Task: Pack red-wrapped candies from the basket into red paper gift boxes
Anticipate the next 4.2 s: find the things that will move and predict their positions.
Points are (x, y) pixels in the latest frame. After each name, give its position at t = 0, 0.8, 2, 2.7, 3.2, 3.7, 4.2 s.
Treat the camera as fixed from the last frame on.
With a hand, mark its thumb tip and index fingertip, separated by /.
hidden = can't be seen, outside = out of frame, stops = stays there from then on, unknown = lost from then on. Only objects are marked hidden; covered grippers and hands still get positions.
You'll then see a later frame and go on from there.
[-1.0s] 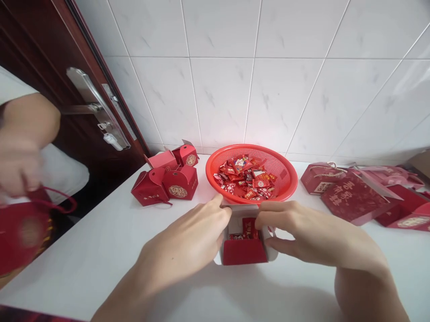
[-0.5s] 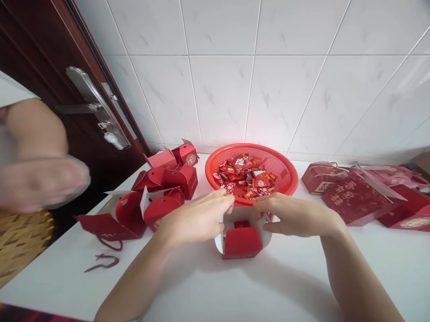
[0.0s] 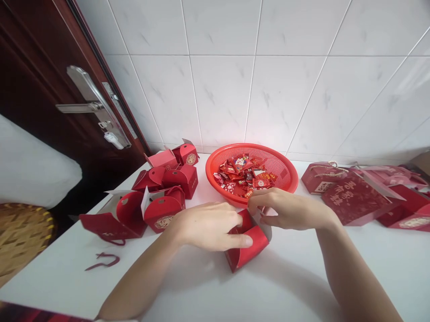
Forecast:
red paper gift box: (247, 243) (243, 242) (243, 252) (333, 209) (387, 216) stops
right hand: (266, 217)/(261, 223) (257, 225)/(256, 221) (238, 259)/(244, 238) (328, 200)/(334, 200) (296, 209)/(290, 204) (326, 205)/(325, 205) (325, 202)/(325, 203)

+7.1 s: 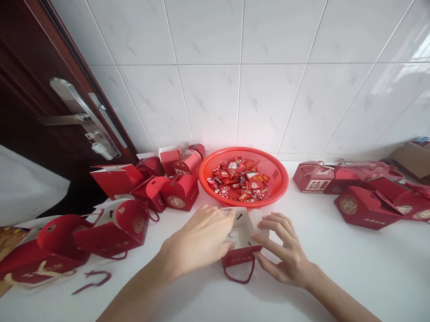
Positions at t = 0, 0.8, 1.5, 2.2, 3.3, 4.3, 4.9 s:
handful of red-wrapped candies: hidden hidden hidden (240, 178) (235, 165) (227, 163) (228, 162)
left hand: (228, 240)/(231, 232) (242, 253)/(239, 235) (234, 192)/(239, 190) (243, 178)/(239, 184) (237, 161)/(235, 163) (226, 158)/(223, 155) (229, 159)/(226, 157)
right hand: (259, 246)/(253, 239) (256, 183)/(249, 174) (245, 187)/(237, 179) unknown

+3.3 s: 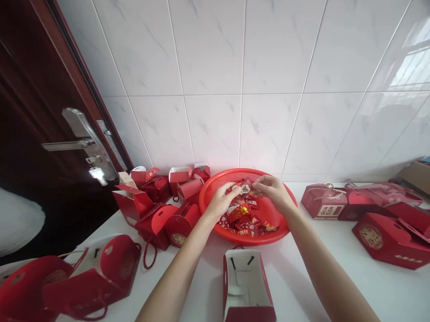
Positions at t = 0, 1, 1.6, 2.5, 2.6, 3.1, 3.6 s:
handful of red-wrapped candies: (241, 190) (231, 188) stops
dark red candy packet: hidden hidden hidden (243, 172) (246, 169) (238, 180) hidden
left hand: (242, 186)/(241, 188) (230, 182)/(227, 179) (234, 184)/(230, 181) (233, 182)/(228, 181) (233, 183)/(227, 179) (238, 182)/(232, 177) (237, 184)/(234, 177)
right hand: (249, 183)/(256, 186) (244, 186)/(244, 183) (255, 202)/(248, 197) (250, 175)/(250, 170) (249, 173)/(251, 169) (243, 185)/(241, 183) (239, 184)/(238, 178)

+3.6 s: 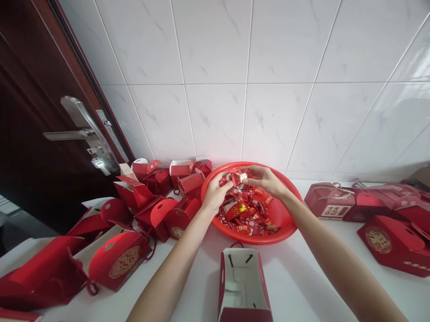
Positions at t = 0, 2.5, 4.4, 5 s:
left hand: (238, 180)/(235, 172) (221, 174)/(213, 154) (239, 187)/(234, 177) (239, 188)/(234, 177)
right hand: (241, 181)/(239, 174) (243, 183)/(245, 176) (259, 186)/(261, 185) unknown

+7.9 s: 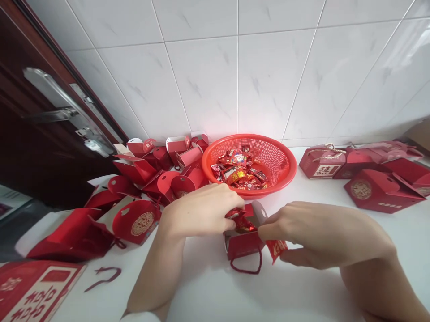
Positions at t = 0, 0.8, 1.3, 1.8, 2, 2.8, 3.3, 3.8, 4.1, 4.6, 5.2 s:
handful of red-wrapped candies: (239, 219) (238, 218) (231, 222) (235, 225) (237, 227) (236, 231) (236, 231) (236, 231) (236, 231) hidden hidden
left hand: (232, 222)/(226, 226) (223, 217)/(223, 223) (223, 217)/(221, 222) unknown
right hand: (285, 251)/(276, 255) (281, 250)/(273, 255) (281, 248)/(274, 254) (283, 246)/(275, 255) (282, 247)/(274, 256) (257, 226)/(246, 233) (269, 217)/(248, 214) (265, 234)/(251, 234) (263, 222)/(273, 226) (258, 216)/(255, 205) (248, 234)/(246, 228)

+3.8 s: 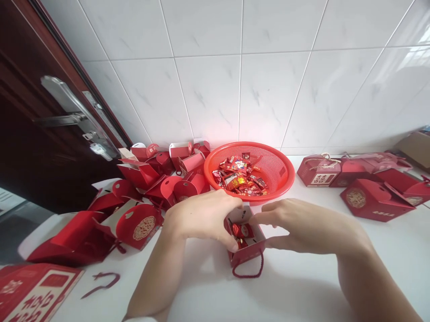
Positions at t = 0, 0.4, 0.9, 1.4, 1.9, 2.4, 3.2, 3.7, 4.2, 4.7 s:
red gift box with cord handles: (245, 236) (242, 239) (243, 240) (244, 237) (254, 238) (310, 215) (340, 191) (340, 191) (354, 194) (354, 194)
right hand: (266, 239)/(252, 239) (264, 227)/(274, 231) (259, 221)/(256, 210) (250, 238)/(248, 233) (248, 246)/(254, 229) (303, 215)/(299, 197) (361, 192)/(367, 176) (355, 184)/(378, 179) (304, 195)/(303, 192) (314, 192)/(313, 189)

